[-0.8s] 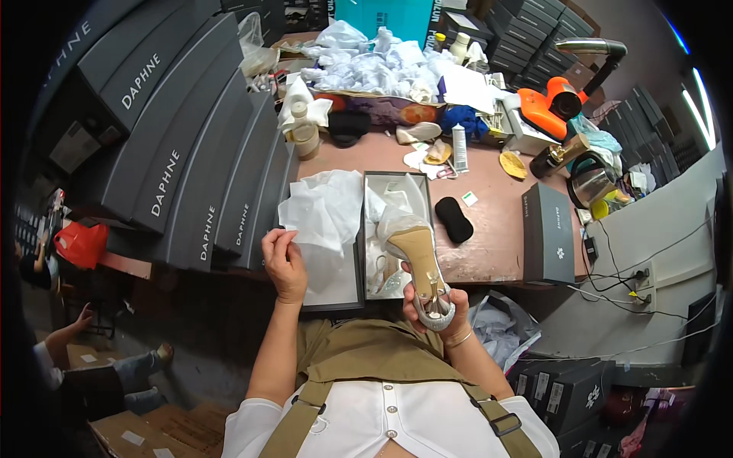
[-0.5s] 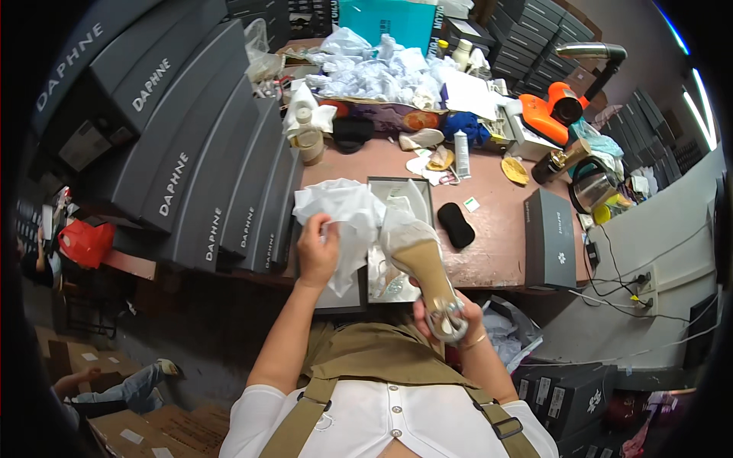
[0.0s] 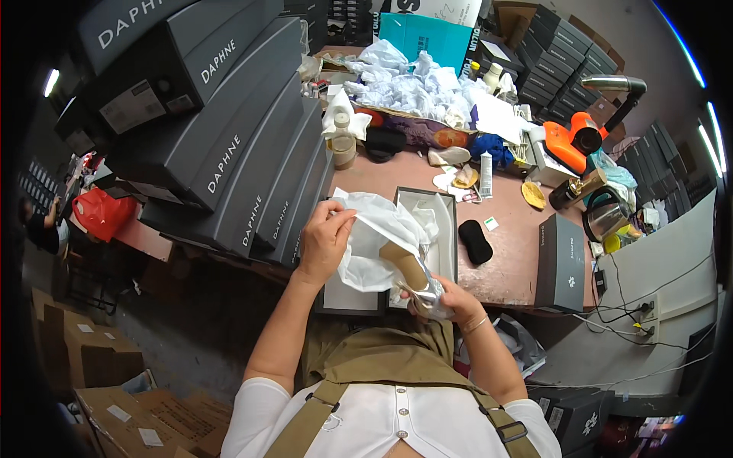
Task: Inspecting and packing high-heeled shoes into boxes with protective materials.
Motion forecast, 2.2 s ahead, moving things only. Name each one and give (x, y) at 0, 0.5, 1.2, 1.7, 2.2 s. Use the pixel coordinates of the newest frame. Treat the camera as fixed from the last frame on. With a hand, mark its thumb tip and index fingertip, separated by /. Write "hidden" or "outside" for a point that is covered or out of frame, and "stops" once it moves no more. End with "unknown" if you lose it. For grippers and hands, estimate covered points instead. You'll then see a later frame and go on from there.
white translucent shoe bag: (378, 240) (372, 234) (393, 265) (353, 258) (358, 259)
left hand: (352, 218)/(354, 210) (391, 287)/(406, 271) (396, 365)/(411, 356) (340, 268)/(341, 262) (344, 265)/(340, 247)
right hand: (445, 294)/(407, 274) (427, 295)/(395, 281) (372, 262)/(372, 244) (388, 305)/(382, 287) (400, 298)/(406, 285)

